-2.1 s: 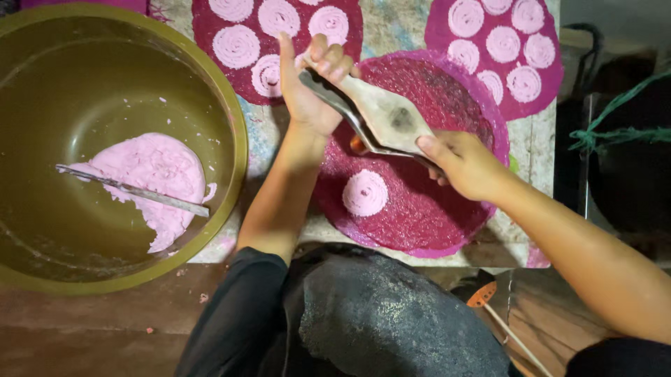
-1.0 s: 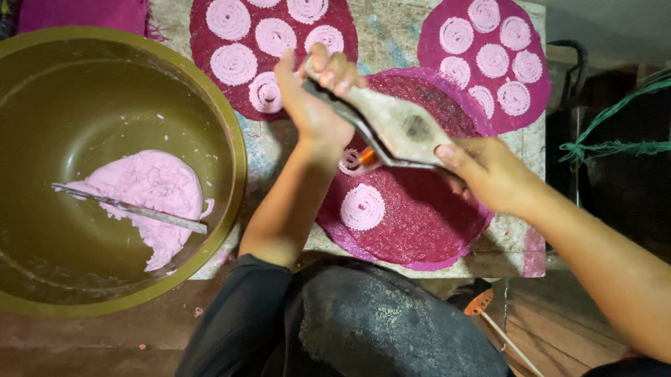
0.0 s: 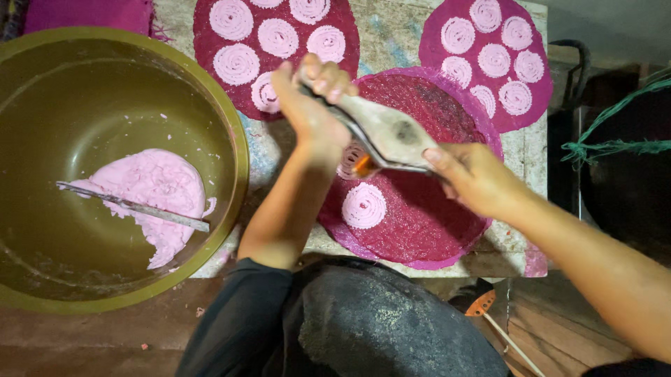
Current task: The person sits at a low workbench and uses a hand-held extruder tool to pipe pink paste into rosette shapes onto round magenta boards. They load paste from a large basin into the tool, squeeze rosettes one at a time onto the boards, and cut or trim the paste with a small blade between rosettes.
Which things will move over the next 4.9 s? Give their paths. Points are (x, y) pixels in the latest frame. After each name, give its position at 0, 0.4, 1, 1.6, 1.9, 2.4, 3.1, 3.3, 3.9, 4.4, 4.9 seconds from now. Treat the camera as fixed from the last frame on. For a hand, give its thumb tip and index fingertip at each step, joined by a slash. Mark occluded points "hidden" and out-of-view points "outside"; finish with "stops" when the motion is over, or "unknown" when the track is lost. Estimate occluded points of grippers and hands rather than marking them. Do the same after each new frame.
wooden hand-held paste extruder: (392, 136) (375, 114) (422, 156) (425, 185) (453, 171) (468, 155) (521, 212) (541, 233) (550, 302) outside outside
left hand: (288, 57)/(309, 80) (272, 21)/(299, 48) (337, 61)/(359, 78) (313, 132)/(330, 123) (369, 160)/(381, 145) (413, 173)/(420, 157) (400, 168)/(404, 170) (394, 166)/(403, 164) (398, 219)/(428, 196) outside outside
right hand: (431, 152)/(429, 173) (411, 137)/(408, 142) (456, 178)/(457, 198) (472, 213)/(448, 217) (485, 198)/(472, 215) (487, 179)/(473, 199) (541, 254)/(499, 251) (556, 278)/(512, 272) (564, 354)/(521, 327) (411, 341)/(393, 313) (302, 202)/(287, 177)

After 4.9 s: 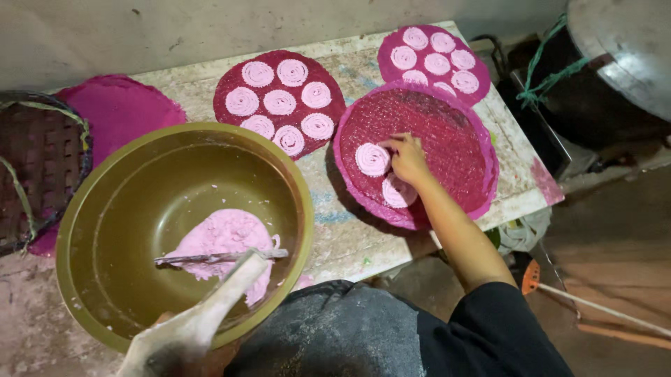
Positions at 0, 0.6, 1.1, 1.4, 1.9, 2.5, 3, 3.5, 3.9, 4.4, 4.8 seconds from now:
wooden hand-held paste extruder: (173, 343) (122, 348) outside outside (125, 258) (78, 274) (51, 279) (44, 315) (47, 316) (44, 318) (69, 278)
long thin blade: (220, 257) (220, 257) (220, 257) hidden hidden hidden hidden (224, 236) (254, 199) (269, 246) (261, 215)
left hand: (229, 336)/(254, 281) (180, 327)/(190, 312) outside (34, 339)/(52, 307) (144, 293)/(142, 261) (114, 291)/(102, 267) (84, 281)/(53, 273) (73, 287)/(29, 286) (73, 286)/(3, 292) (70, 285)/(17, 286) (92, 265)/(52, 253)
right hand: (390, 148)/(372, 136) (176, 358)/(146, 293) outside/(143, 359) (183, 280)/(177, 260) (134, 275)/(67, 221) (123, 275)/(102, 241) (89, 178)/(84, 175) (186, 247)/(186, 232) (159, 249)/(158, 241) (224, 261)/(214, 263) (197, 241)/(187, 245)

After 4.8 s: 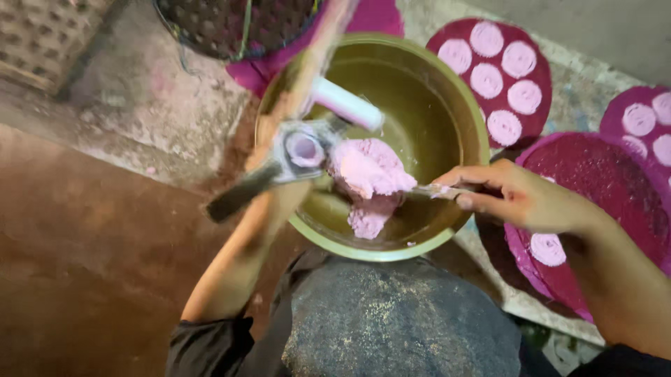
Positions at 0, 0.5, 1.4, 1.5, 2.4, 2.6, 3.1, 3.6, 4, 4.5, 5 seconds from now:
wooden hand-held paste extruder: (304, 147) (362, 169) (318, 97) (314, 101) (339, 140) (320, 126) (314, 120) (296, 93) (310, 66) (457, 176) (442, 241)
long thin blade: (425, 191) (493, 173) (374, 152) (403, 157) (478, 143) (396, 124) (406, 122) (415, 116) (385, 158) (552, 227) (552, 227)
left hand: (323, 148)/(308, 119) (379, 178)/(374, 139) (342, 107)/(295, 46) (332, 106)/(286, 46) (350, 153)/(348, 120) (331, 133)/(329, 82) (334, 125)/(319, 71) (328, 105)/(303, 59) (327, 77)/(297, 42) (411, 208)/(426, 184) (447, 261)/(458, 222)
right hand: (451, 203)/(426, 196) (417, 187)/(414, 182) (393, 173)/(386, 150) (411, 172)/(401, 155) (396, 163)/(391, 149) (460, 144)/(453, 132) (463, 145)/(452, 130) (436, 140)/(440, 118) (404, 174)/(397, 149) (584, 126)/(524, 57) (474, 276)/(489, 238)

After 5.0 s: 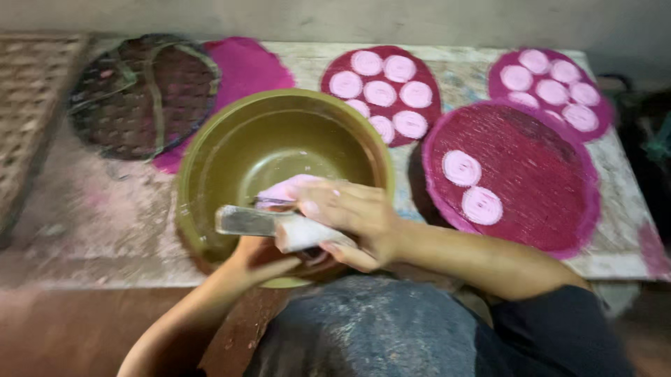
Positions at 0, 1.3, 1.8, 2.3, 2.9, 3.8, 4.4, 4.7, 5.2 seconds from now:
wooden hand-held paste extruder: (299, 230) outside (605, 197) (604, 154) (630, 145) (621, 145) (609, 150) (636, 139) (614, 147)
round magenta mesh board: (512, 180) (559, 165) (590, 153) stops
left hand: (330, 248)/(331, 211) (505, 174)/(486, 163) (568, 119)/(598, 96) (528, 111)/(535, 105) (540, 93)/(556, 93) (534, 89)/(548, 91) (521, 96)/(535, 98) (555, 82)/(573, 83) (564, 165)/(563, 148)
right hand: (321, 248)/(295, 209) outside outside/(614, 232) (649, 169)/(624, 214) outside/(655, 205) (668, 160)/(654, 209) (658, 164)/(647, 208) outside/(667, 196) (666, 165)/(638, 194)

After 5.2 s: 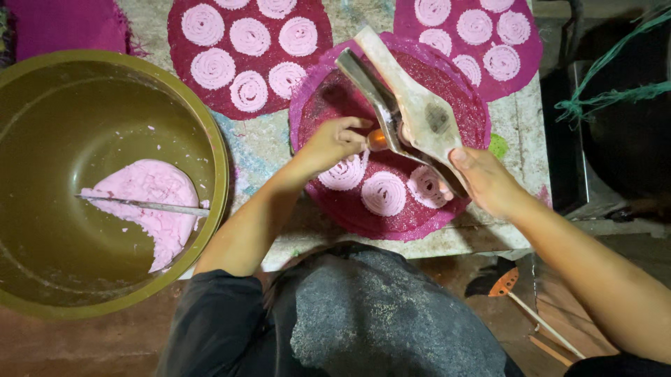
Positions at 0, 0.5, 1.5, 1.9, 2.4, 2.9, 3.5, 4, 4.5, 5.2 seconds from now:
wooden hand-held paste extruder: (419, 124) (437, 121) (370, 71) (379, 58) (375, 47) (381, 50) (392, 52) (403, 58) (444, 68) (512, 133)
left hand: (370, 144)/(379, 120) (338, 149)/(342, 144) (249, 1)/(283, 20) outside outside outside outside (369, 83)/(372, 56) (339, 78)/(341, 72) (305, 132)/(318, 119)
right hand: (457, 152)/(441, 178) (478, 153)/(443, 171) (406, 90)/(421, 119) (417, 74)/(430, 111) (416, 63)/(427, 100) (419, 62)/(430, 99) (431, 67)/(441, 103) (440, 70)/(436, 104) (477, 88)/(443, 116) (537, 172)/(492, 159)

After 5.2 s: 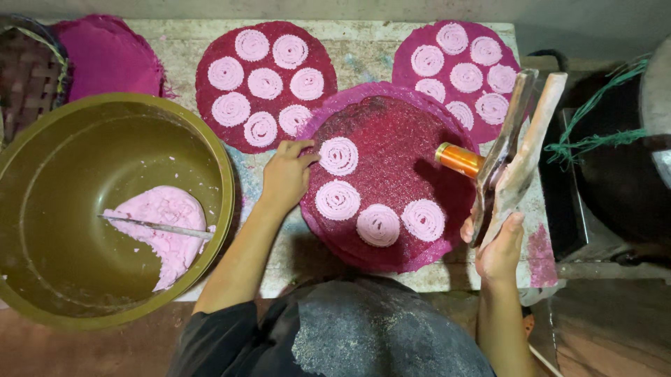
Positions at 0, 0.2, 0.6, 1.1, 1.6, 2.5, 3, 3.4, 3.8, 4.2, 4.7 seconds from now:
wooden hand-held paste extruder: (501, 176) (504, 180) (490, 189) (323, 338) (5, 263) (43, 246) (18, 255) (17, 258) (10, 259) outside (73, 249)
long thin blade: (155, 226) (155, 226) (155, 226) (155, 226) (155, 226) (155, 226) (143, 220) (151, 214) (203, 222) (192, 275) (60, 235)
left hand: (307, 170)/(319, 158) (308, 177)/(325, 166) (328, 183)/(337, 162) (314, 358)/(325, 325) (71, 260)/(76, 245) (74, 244)/(43, 234) (47, 237)/outside (39, 238)/outside (35, 239)/outside (22, 238)/outside (93, 263)/(46, 216)
right hand: (526, 215)/(484, 201) (529, 225)/(485, 206) (494, 240)/(468, 231) (380, 361)/(361, 299) (215, 319)/(243, 286) (68, 239)/(50, 230) (159, 213)/(152, 200) (177, 202)/(166, 198) (232, 224)/(221, 219) (226, 276)/(209, 268) (92, 234)/(97, 218)

